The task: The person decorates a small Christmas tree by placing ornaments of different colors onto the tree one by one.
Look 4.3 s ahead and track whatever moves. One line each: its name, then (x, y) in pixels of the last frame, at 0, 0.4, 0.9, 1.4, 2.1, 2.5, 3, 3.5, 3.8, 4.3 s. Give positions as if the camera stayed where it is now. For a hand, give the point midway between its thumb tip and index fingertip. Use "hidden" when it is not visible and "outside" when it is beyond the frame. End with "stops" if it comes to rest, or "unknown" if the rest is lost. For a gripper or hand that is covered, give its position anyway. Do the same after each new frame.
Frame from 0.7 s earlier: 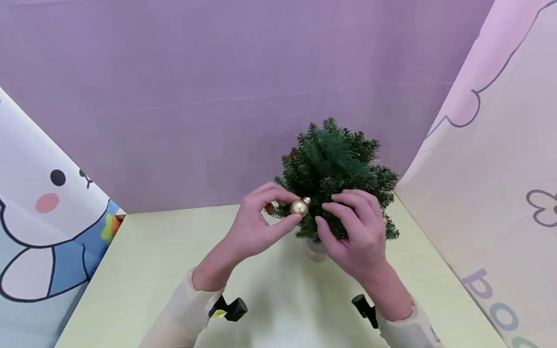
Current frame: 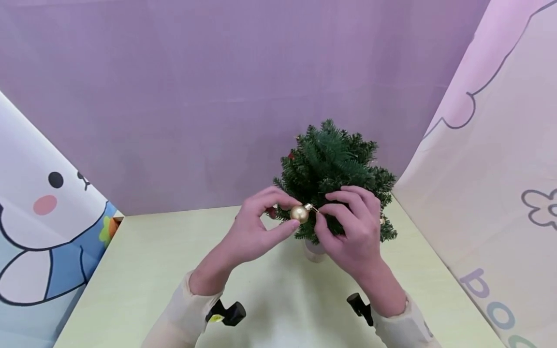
pale gold ball ornament: (299, 215) (309, 227) (321, 244) (317, 232) (317, 202) (315, 205) (314, 210) stops
left hand: (299, 216) (305, 220) (313, 222) (311, 208) (318, 181) (318, 185) (314, 192) (269, 189) (249, 197) (234, 209)
right hand: (319, 212) (314, 216) (316, 215) (323, 206) (333, 181) (331, 182) (329, 189) (367, 149) (357, 150) (343, 162)

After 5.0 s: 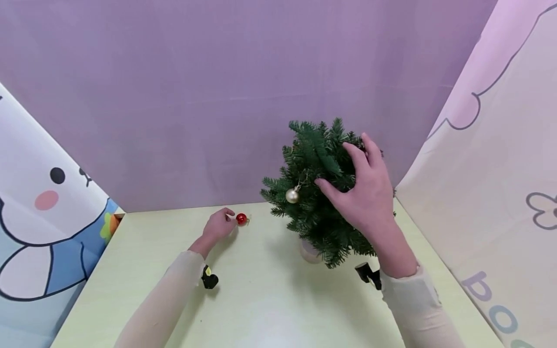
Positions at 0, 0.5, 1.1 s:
left hand: (232, 218) (234, 220) (245, 221)
right hand: (331, 162) (364, 143) (348, 157)

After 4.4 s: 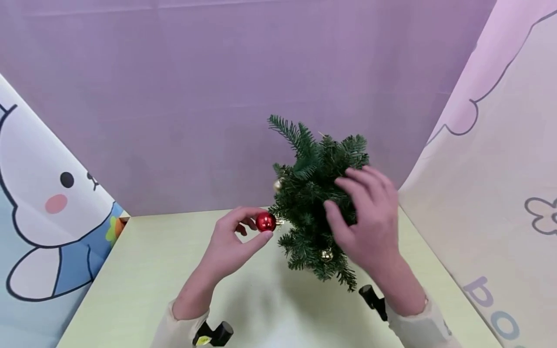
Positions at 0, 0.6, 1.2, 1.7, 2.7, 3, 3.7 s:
shiny red ball ornament: (265, 222) (278, 220) (278, 227) (315, 240) (303, 207) (303, 203) (300, 211)
left hand: (267, 225) (280, 222) (279, 228) (288, 231) (303, 196) (305, 185) (301, 192)
right hand: (328, 190) (293, 217) (302, 222) (306, 224) (315, 189) (315, 182) (315, 190)

